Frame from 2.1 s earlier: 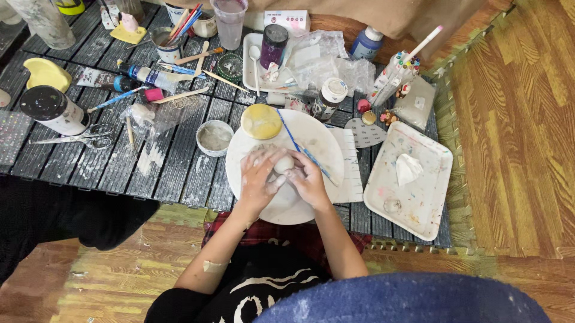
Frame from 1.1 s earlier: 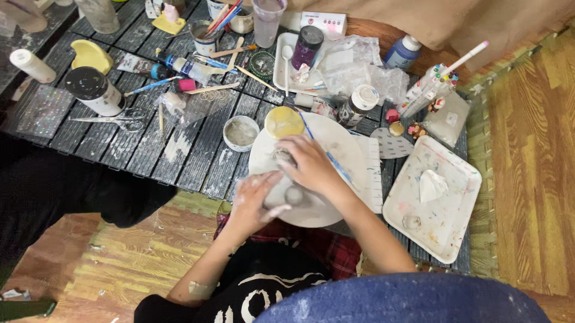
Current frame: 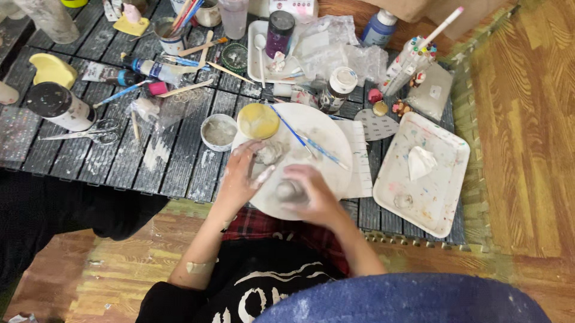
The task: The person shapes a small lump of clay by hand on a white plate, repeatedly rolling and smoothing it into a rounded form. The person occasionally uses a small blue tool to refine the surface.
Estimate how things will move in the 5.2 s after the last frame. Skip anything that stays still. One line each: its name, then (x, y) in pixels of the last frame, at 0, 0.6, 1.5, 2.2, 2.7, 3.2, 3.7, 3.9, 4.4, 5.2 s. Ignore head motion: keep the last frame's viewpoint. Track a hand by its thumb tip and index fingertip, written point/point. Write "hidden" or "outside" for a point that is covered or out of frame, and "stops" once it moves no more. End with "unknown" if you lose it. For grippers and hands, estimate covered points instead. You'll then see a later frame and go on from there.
gray clay ball: (287, 190) (284, 181) (307, 178) (301, 182) (294, 166) (297, 167) (301, 168) (301, 171) (294, 172) (294, 168)
left hand: (273, 170)/(262, 144) (273, 150)/(306, 150) (313, 201)/(316, 163) (281, 185)/(309, 141) (307, 175)/(299, 151) (302, 179)/(297, 154) (300, 183)/(299, 155) (301, 186)/(299, 155) (301, 183)/(296, 160) (302, 184)/(293, 151)
right hand: (285, 204)/(288, 176) (277, 201)/(289, 163) (325, 150)/(300, 131) (282, 185)/(328, 139) (310, 163)/(291, 145) (295, 170)/(296, 151) (297, 172)/(297, 152) (298, 174)/(297, 153) (288, 182)/(295, 147) (301, 166)/(296, 148)

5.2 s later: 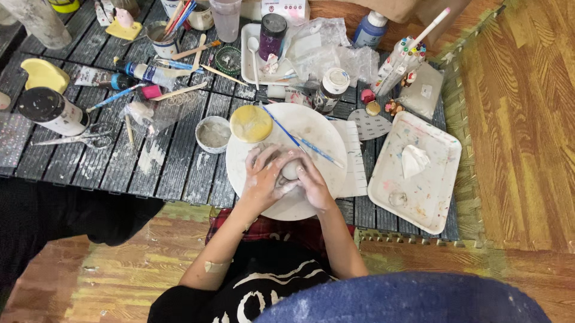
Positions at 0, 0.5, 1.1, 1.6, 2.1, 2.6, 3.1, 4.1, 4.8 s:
gray clay ball: (292, 170) (291, 175) (288, 171) (287, 175) (291, 170) (302, 168) (277, 166) (289, 176) (290, 188)
left hand: (300, 185)/(291, 153) (300, 187)/(293, 160) (295, 184)/(284, 150) (290, 182)/(284, 148) (292, 181)/(284, 148) (296, 185)/(286, 153) (264, 140)/(295, 130) (273, 156)/(300, 131) (262, 158)/(298, 142)
right hand: (299, 167)/(293, 150) (296, 169)/(289, 148) (285, 179)/(287, 155) (278, 186)/(282, 163) (282, 180)/(287, 155) (293, 173)/(307, 154) (272, 183)/(289, 143) (296, 174)/(303, 148) (345, 184)/(352, 156)

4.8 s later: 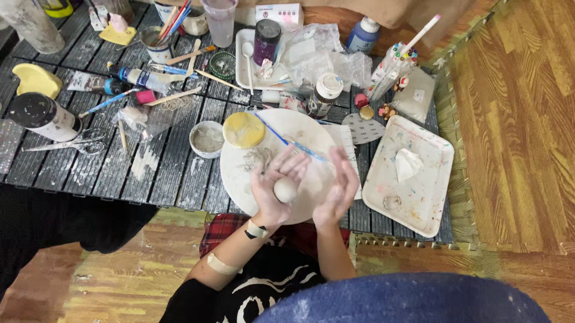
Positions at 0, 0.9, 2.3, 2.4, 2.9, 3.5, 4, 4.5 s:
gray clay ball: (285, 189) (304, 191) (302, 174) stops
left hand: (257, 160)/(293, 144) (299, 200)/(306, 153) (306, 192)/(302, 156) (306, 189)/(300, 153) (306, 182)/(299, 151) (303, 185)/(298, 152) (300, 190)/(299, 158) (302, 193)/(296, 155)
right hand: (340, 185)/(346, 158) (315, 192)/(325, 150) (314, 162)/(296, 141) (311, 160)/(296, 140) (318, 162)/(302, 139) (315, 164)/(296, 154) (295, 174)/(295, 152) (320, 167)/(296, 152)

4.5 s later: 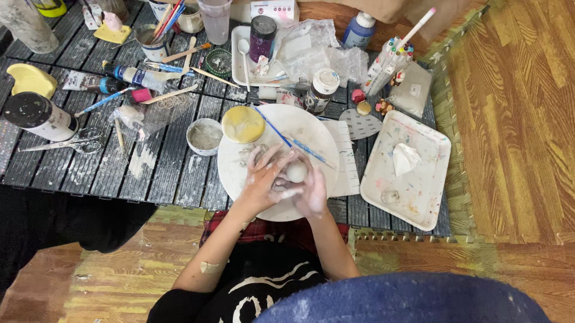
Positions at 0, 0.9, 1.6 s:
right hand: (317, 165)/(293, 150) (294, 172)/(289, 152) (302, 169)/(290, 153)

